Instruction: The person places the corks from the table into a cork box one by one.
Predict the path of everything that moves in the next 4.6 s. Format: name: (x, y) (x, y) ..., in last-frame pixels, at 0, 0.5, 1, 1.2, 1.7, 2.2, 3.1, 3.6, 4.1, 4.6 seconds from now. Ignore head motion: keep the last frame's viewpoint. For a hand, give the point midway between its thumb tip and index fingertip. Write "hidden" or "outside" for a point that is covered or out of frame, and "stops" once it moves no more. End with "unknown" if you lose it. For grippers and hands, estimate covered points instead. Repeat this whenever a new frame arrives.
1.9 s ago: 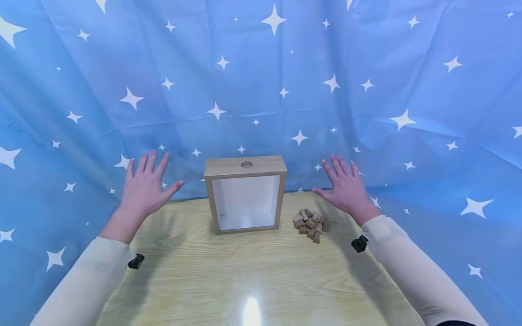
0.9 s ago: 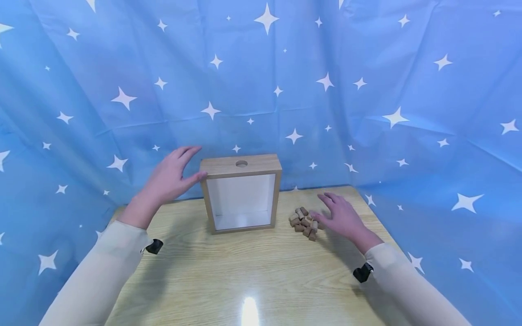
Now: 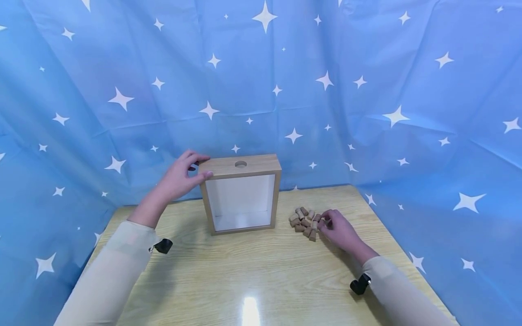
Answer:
small tan cork: (321, 225) (321, 224) (324, 222) (327, 215) (320, 193) (314, 185) (296, 159) (269, 153) (254, 154) (242, 159)
right hand: (327, 222) (328, 224) (331, 222) (332, 216) (322, 192) (318, 185) (302, 161) (278, 153) (264, 154) (252, 155)

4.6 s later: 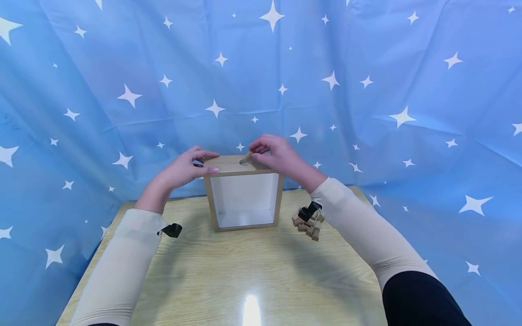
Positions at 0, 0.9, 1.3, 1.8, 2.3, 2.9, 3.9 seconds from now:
small tan cork: (247, 158) (246, 177) (236, 220) stops
right hand: (257, 154) (249, 161) (257, 158) (287, 155) (309, 182) (321, 205) (327, 217)

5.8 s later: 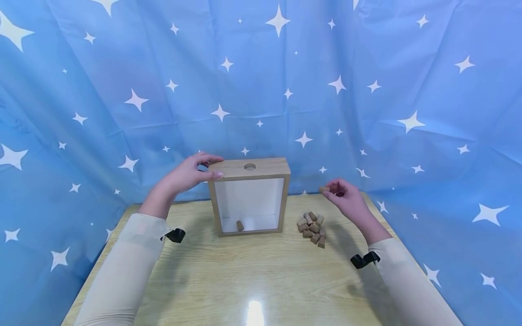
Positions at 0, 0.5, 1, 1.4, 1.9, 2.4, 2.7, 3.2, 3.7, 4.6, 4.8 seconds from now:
small tan cork: (325, 189) (309, 172) (289, 160) (274, 156) (260, 159) (249, 162) (249, 164) (251, 198) (230, 222) stops
right hand: (330, 191) (315, 173) (296, 161) (281, 155) (263, 157) (255, 161) (254, 163) (254, 163) (275, 165) (317, 206) (321, 214)

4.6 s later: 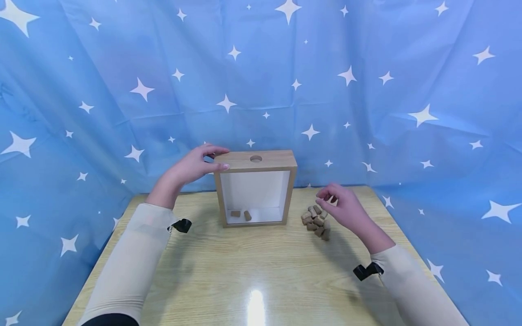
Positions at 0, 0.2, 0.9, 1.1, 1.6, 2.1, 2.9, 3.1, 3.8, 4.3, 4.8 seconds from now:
small tan cork: (325, 235) (325, 235) (325, 235) (325, 235) (326, 234) (326, 234) (322, 210) (319, 202) (315, 170) (297, 156) (284, 154)
right hand: (324, 200) (327, 209) (332, 228) (331, 233) (330, 235) (330, 236) (325, 211) (323, 203) (317, 171) (301, 157) (290, 156)

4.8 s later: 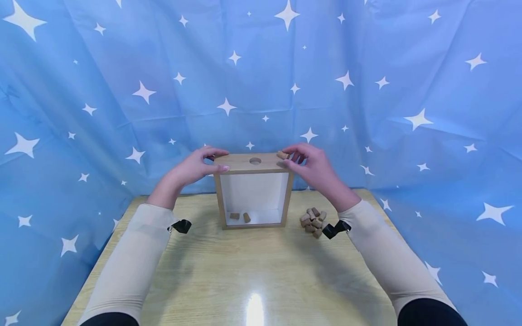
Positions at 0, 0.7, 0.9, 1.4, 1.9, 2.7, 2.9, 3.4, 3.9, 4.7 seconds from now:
small tan cork: (282, 156) (264, 157) (260, 157) (256, 159) (255, 203) (239, 211) stops
right hand: (289, 158) (273, 157) (269, 157) (263, 157) (261, 158) (285, 157) (302, 162) (322, 193) (325, 218) (322, 231)

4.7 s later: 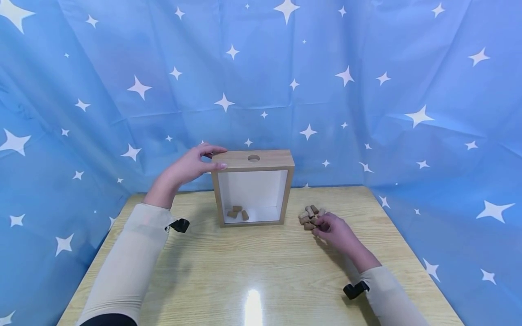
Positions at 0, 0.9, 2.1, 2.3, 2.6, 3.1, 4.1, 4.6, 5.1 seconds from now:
small tan cork: (316, 231) (316, 231) (314, 217) (312, 213) (311, 204) (309, 184) (298, 149) (277, 143) (262, 145)
right hand: (321, 229) (322, 235) (319, 218) (318, 214) (316, 204) (313, 185) (304, 150) (286, 143) (270, 143)

